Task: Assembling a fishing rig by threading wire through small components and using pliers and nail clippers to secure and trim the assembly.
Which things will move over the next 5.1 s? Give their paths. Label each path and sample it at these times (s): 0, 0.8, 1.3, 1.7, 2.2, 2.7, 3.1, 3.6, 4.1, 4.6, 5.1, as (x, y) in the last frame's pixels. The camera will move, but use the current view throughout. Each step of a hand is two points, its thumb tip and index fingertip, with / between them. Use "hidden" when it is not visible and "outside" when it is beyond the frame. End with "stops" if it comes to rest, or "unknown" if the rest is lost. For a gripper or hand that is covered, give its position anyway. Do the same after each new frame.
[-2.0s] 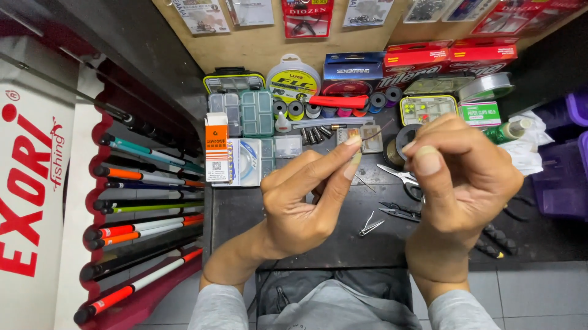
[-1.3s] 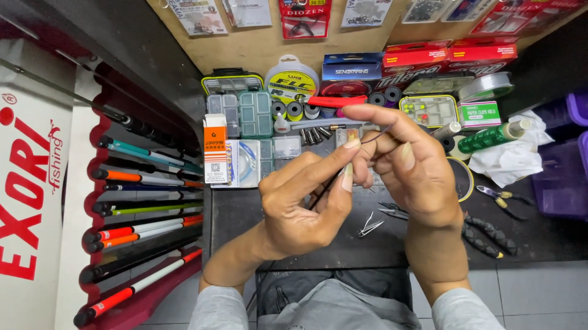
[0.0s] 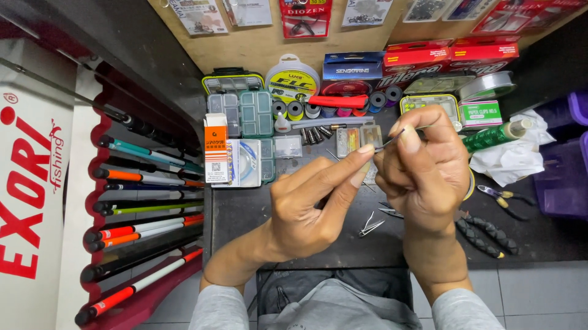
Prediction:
thin black rod tip with green thread wrap: (366, 158) (360, 166) (361, 168) (363, 169) (367, 165) (362, 168) (348, 182) (345, 170) (349, 169) (338, 201) (348, 227)
silver nail clipper with gold jaws: hidden hidden hidden hidden hidden hidden hidden hidden (421, 220) (423, 210) (425, 203)
left hand: (357, 171)/(364, 151) (354, 180)/(365, 153) (367, 181)/(363, 173) (364, 184)/(364, 174) (358, 178)/(375, 172) (361, 182)/(370, 168) (370, 190)/(361, 175) (365, 174)/(361, 164) (366, 178)/(369, 166) (355, 205)/(353, 195) (366, 230)/(364, 223)
right hand: (407, 139)/(398, 134) (411, 152)/(410, 106) (415, 151)/(415, 106) (411, 154)/(410, 108) (410, 154)/(415, 108) (412, 154)/(411, 109) (402, 156)/(398, 110) (400, 158)/(380, 113) (411, 170)/(391, 166) (397, 216)/(401, 209) (423, 205)/(433, 204)

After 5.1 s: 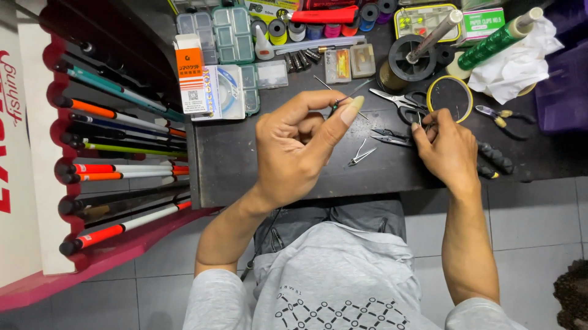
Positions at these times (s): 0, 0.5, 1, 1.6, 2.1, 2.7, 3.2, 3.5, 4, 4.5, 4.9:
thin black rod tip with green thread wrap: (332, 113) (344, 133) (347, 146) (347, 147) (349, 149) (351, 150) (346, 141) (345, 131) (334, 114) (329, 87) (320, 49)
silver nail clipper with gold jaws: (420, 122) (427, 137) (413, 145) (406, 143) (403, 151) (405, 155) (446, 115) (382, 133) (353, 157) (341, 150) (331, 144)
left hand: (352, 112)/(350, 106) (362, 127)/(360, 118) (364, 134)/(365, 123) (367, 131)/(365, 122) (369, 133)/(369, 122) (372, 133)/(371, 122) (368, 130)/(366, 117) (361, 126)/(362, 115) (351, 116)/(353, 106) (353, 88)/(351, 80) (340, 46)/(343, 26)
right hand: (418, 127)/(429, 126) (440, 135)/(432, 143) (407, 173)/(458, 145) (397, 171)/(449, 146) (393, 176)/(444, 155) (392, 175)/(446, 162) (434, 129)/(476, 107) (378, 142)/(386, 130) (352, 137)/(366, 140) (405, 79)/(380, 57) (383, 21)/(343, 26)

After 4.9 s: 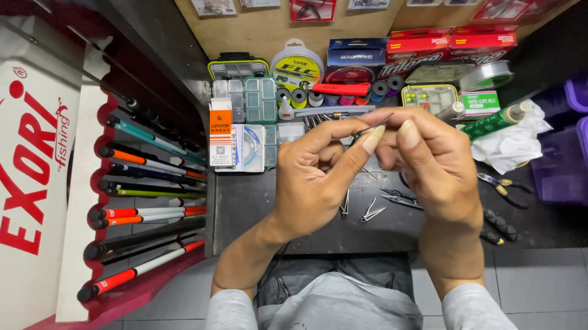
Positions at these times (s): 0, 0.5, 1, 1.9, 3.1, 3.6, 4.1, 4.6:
thin black rod tip with green thread wrap: (354, 142) (348, 131) (350, 115) (361, 110) (363, 114) (364, 123) (372, 118) (382, 130)
left hand: (372, 144)/(375, 128) (373, 128)/(366, 117) (360, 128)/(349, 124) (357, 125)/(368, 119) (362, 130)/(366, 120) (372, 137)/(369, 123) (369, 133)/(379, 122) (379, 141)/(386, 130)
right hand: (408, 132)/(372, 122) (397, 115)/(400, 125) (410, 108)/(411, 117) (409, 107)/(411, 115) (415, 113)/(419, 119) (413, 112)/(413, 118) (414, 111)/(414, 118) (434, 93)/(422, 110)

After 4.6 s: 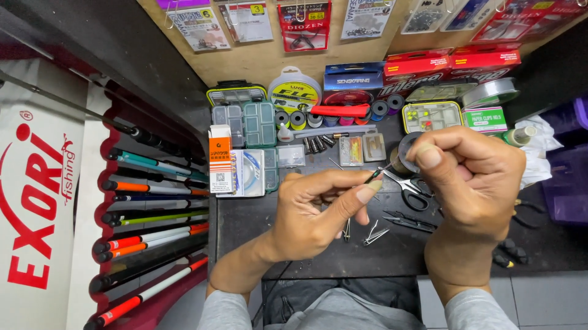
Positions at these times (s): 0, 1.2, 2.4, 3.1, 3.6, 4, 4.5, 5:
thin black rod tip with green thread wrap: (370, 179) (358, 178) (356, 170) (357, 174) (357, 174) (359, 174) (367, 180) (346, 178)
left hand: (368, 191)/(375, 178) (365, 189)/(363, 166) (353, 186)/(357, 160) (358, 188)/(361, 180) (362, 188)/(359, 159) (360, 188)/(363, 162) (366, 192)/(370, 173) (361, 179)/(361, 159)
right hand: (422, 145)/(412, 156) (413, 149)/(408, 156) (411, 168)/(411, 170) (408, 167)/(406, 169) (406, 166)/(404, 170) (405, 162)/(403, 162) (425, 147)/(413, 164) (398, 191)/(389, 190)

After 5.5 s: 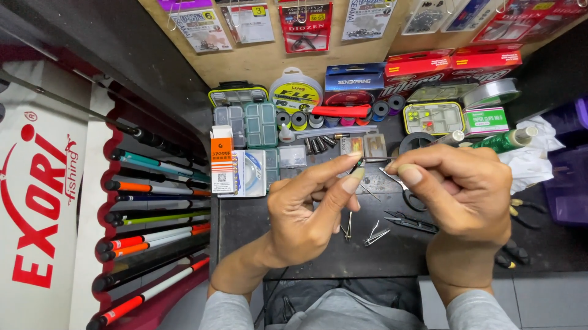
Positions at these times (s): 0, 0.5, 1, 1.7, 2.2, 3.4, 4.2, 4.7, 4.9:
thin black rod tip with green thread wrap: (355, 169) (368, 184) (355, 185) (360, 171) (358, 177) (358, 177) (358, 178) (355, 173) (361, 170)
left hand: (352, 182)/(354, 157) (368, 193)/(374, 176) (358, 181)/(366, 164) (354, 187)/(364, 161) (364, 189)/(354, 182) (364, 186)/(357, 164) (356, 177)/(362, 160) (356, 181)/(359, 161) (357, 184)/(364, 160)
right hand: (401, 168)/(393, 169) (425, 149)/(409, 164) (398, 184)/(390, 182) (404, 173)/(398, 173) (396, 171)/(394, 170) (393, 169)/(394, 167) (389, 173)/(389, 172) stops

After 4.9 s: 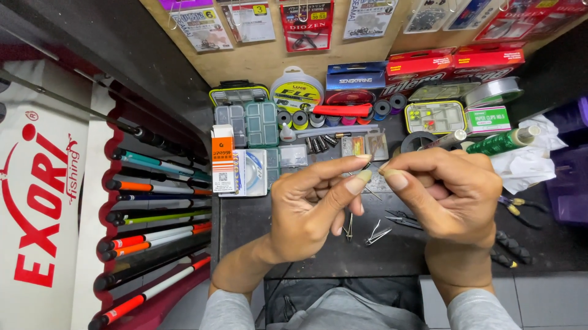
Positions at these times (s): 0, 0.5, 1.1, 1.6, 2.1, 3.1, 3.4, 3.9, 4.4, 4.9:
left hand: (358, 184)/(365, 160) (359, 181)/(370, 159) (366, 189)/(363, 176) (366, 184)/(356, 159) (362, 183)/(363, 161) (368, 182)/(362, 156) (368, 180)/(364, 163) (362, 173)/(367, 158) (365, 176)/(366, 159) (362, 184)/(368, 161)

